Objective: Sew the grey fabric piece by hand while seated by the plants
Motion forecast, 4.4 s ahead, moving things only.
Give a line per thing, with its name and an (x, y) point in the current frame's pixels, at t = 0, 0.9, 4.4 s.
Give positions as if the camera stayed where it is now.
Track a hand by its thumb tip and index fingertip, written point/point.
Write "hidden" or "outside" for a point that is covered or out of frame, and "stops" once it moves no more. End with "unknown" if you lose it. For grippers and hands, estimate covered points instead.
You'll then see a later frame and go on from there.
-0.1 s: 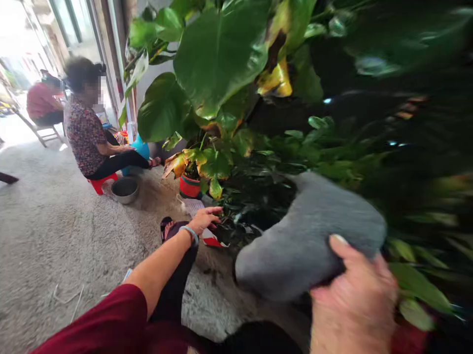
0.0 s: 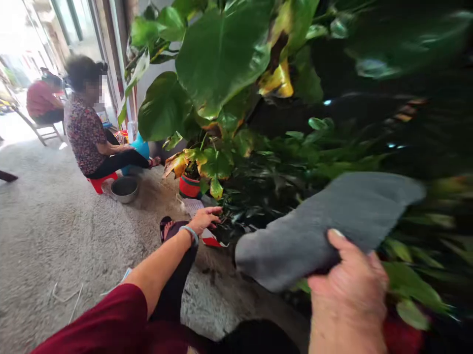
grey fabric piece: (325, 228) (249, 256) (272, 242)
right hand: (315, 237)/(332, 235) (247, 234)/(249, 226) (267, 210)/(268, 203)

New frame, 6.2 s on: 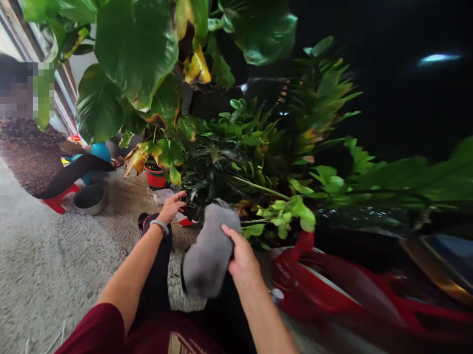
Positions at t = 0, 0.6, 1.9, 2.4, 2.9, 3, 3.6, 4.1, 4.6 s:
grey fabric piece: (210, 250) (199, 241) (190, 203) (195, 191) (197, 216) (205, 244) (214, 254) (211, 267) (199, 265)
right hand: (226, 222)/(226, 222) (201, 223)/(199, 213) (190, 198)/(189, 193) (196, 189)/(195, 182) (197, 209)/(196, 205) (200, 220)/(199, 215) (216, 233)/(216, 227) (220, 232)/(220, 230) (211, 229)/(210, 229)

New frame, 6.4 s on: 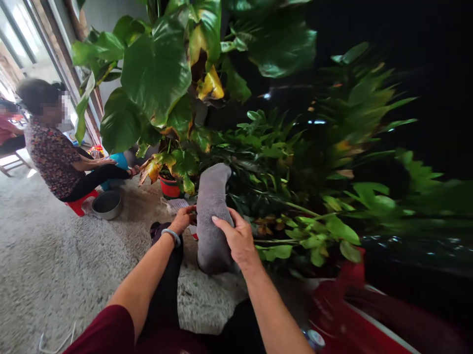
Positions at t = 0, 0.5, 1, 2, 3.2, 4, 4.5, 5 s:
grey fabric piece: (214, 218) (215, 235) (224, 242) (221, 273) (200, 246) (203, 214) (207, 217) (201, 215)
left hand: (198, 219)/(205, 212) (197, 219)/(204, 210) (199, 221)/(203, 209) (207, 224)/(208, 210) (207, 221)/(200, 215) (210, 204)/(202, 194) (218, 203)/(210, 193) (210, 201)/(204, 189)
right hand: (214, 219)/(215, 213) (215, 225)/(217, 221) (226, 232)/(231, 226) (231, 251)/(232, 246) (234, 207)/(232, 208) (247, 213)/(244, 219) (247, 216)/(245, 222) (242, 215)/(240, 221)

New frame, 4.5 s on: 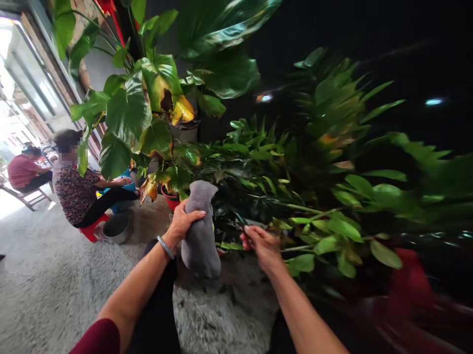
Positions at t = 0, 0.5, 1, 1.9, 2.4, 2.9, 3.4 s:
grey fabric piece: (200, 230) (191, 228) (197, 242) (194, 262) (195, 246) (195, 252) (195, 273)
left hand: (206, 215)/(201, 206) (196, 214)/(192, 203) (201, 220)/(196, 211) (208, 241)/(204, 230) (204, 229)/(203, 218) (203, 240)/(203, 227) (210, 267)/(210, 253)
right hand: (242, 226)/(244, 232) (238, 225)/(240, 232) (242, 228)/(244, 234) (239, 228)/(242, 233) (240, 228)/(243, 234) (243, 231)/(243, 236) (254, 242)/(251, 239)

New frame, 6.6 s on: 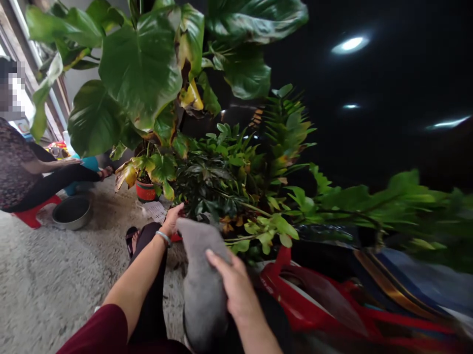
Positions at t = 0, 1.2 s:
grey fabric piece: (204, 282) (234, 215)
right hand: (215, 243)/(213, 237) (234, 217)/(238, 214)

